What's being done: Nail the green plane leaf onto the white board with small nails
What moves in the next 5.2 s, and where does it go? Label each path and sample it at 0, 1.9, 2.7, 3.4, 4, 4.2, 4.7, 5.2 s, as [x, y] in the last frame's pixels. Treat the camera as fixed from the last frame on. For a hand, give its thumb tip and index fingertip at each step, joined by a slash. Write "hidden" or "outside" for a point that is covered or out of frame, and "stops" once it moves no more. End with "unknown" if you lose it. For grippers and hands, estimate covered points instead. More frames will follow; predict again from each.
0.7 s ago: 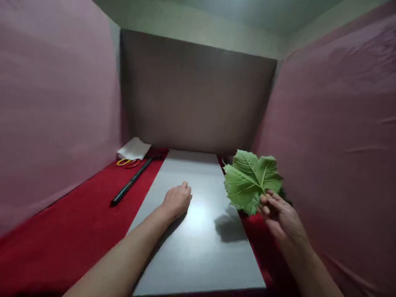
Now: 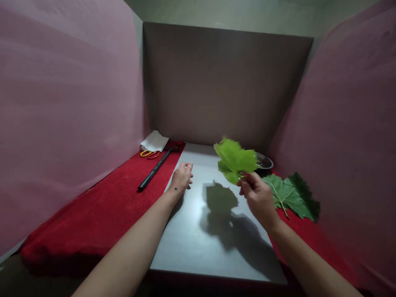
green plane leaf: [235, 161] [358, 167] [215, 190] [209, 199] [207, 199] [205, 198] [206, 198] [209, 192]
left hand: [190, 163]/[190, 166] [229, 182]/[228, 181] [176, 165]/[179, 169] [194, 184]/[192, 174] [181, 187]/[180, 189] [182, 182]/[182, 184] [183, 179]/[184, 180] [200, 201]/[204, 183]
right hand: [240, 181]/[237, 179] [342, 215]/[335, 214] [229, 206]/[224, 199] [211, 217]/[209, 197] [224, 223]/[209, 206] [217, 216]/[206, 201] [215, 215]/[205, 208] [218, 204]/[206, 196]

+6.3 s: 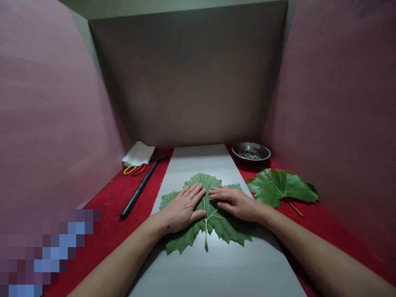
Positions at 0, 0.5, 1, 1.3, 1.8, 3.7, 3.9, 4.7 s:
left hand: [207, 213]/[207, 191] [207, 213]/[207, 190] [207, 211]/[206, 186] [209, 221]/[210, 195] [209, 224]/[209, 194] [209, 227]/[210, 194] [209, 226]/[208, 196] [209, 221]/[210, 195]
right hand: [218, 203]/[208, 196] [237, 176]/[231, 166] [219, 219]/[210, 192] [219, 220]/[210, 192] [225, 193]/[229, 163] unknown

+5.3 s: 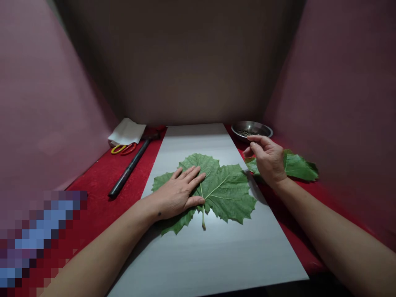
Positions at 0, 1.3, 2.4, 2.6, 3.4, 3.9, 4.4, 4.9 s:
left hand: [205, 200]/[206, 175] [202, 199]/[202, 171] [205, 207]/[210, 180] [204, 208]/[209, 179] [204, 206]/[217, 195] unknown
right hand: [252, 143]/[248, 138] [221, 220]/[210, 181] [214, 244]/[197, 192] [216, 230]/[199, 194] [236, 186]/[226, 189] [242, 158]/[232, 160] [229, 179]/[224, 177] [227, 184]/[220, 175]

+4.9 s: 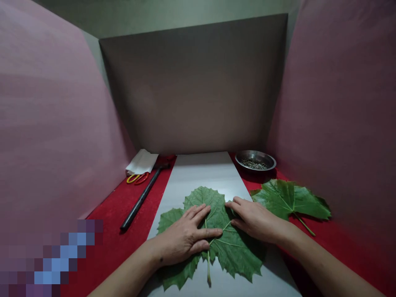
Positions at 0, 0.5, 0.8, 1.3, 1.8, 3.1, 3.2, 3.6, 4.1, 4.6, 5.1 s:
left hand: [208, 247]/[222, 233] [210, 250]/[222, 234] [211, 249]/[222, 234] [211, 246]/[224, 234] [212, 246]/[224, 234] [213, 252]/[224, 232] [214, 252]/[224, 231] [213, 253]/[224, 231] [208, 236]/[213, 213] [210, 243]/[212, 218] [209, 242]/[210, 217]
right hand: [233, 221]/[226, 209] [235, 219]/[226, 211] [236, 213]/[227, 211] [241, 203]/[233, 200] [242, 198]/[236, 196] [238, 251]/[228, 205] [238, 257]/[229, 207] [244, 256]/[231, 204] [231, 273]/[218, 218] [223, 255]/[214, 217] [217, 264]/[211, 260]

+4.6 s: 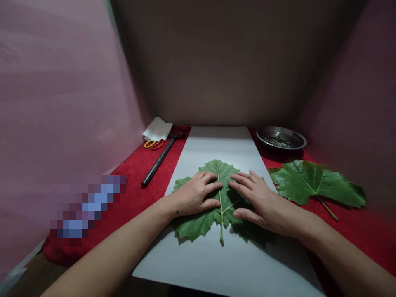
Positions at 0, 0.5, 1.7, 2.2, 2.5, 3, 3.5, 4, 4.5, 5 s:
left hand: [222, 207]/[226, 186] [221, 206]/[224, 185] [222, 218]/[224, 185] [222, 218]/[224, 185] [221, 218]/[223, 186] [206, 224]/[216, 179] [196, 228]/[211, 182] [197, 224]/[211, 182] [203, 221]/[212, 181] [218, 205]/[231, 191]
right hand: [235, 218]/[228, 186] [228, 224]/[221, 220] [247, 220]/[236, 189] [230, 229]/[221, 195] [223, 243]/[215, 205] [225, 252]/[214, 208] [221, 214]/[215, 213] [222, 213]/[214, 211] stops

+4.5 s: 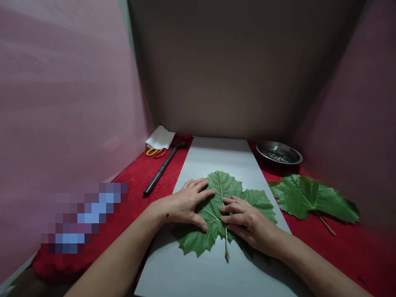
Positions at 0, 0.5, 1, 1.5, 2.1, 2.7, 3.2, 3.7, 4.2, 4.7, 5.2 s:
small metal nail: hidden hidden hidden hidden hidden hidden [279, 150] [285, 140] [251, 179] hidden hidden
left hand: [208, 233]/[216, 192] [224, 217]/[236, 203] [230, 231]/[237, 207] [229, 231]/[235, 213] [224, 220]/[232, 214] [221, 220]/[229, 217] [221, 221]/[228, 217] [222, 220]/[229, 217] [221, 210]/[226, 200] [171, 172]/[167, 165] [167, 171]/[163, 165]
right hand: [228, 226]/[219, 223] [230, 226]/[218, 226] [236, 226]/[224, 218] [245, 202]/[242, 207] [244, 204]/[240, 209] [279, 160]/[275, 158] [281, 152]/[278, 152] [286, 139]/[289, 140] [257, 187]/[252, 178] unknown

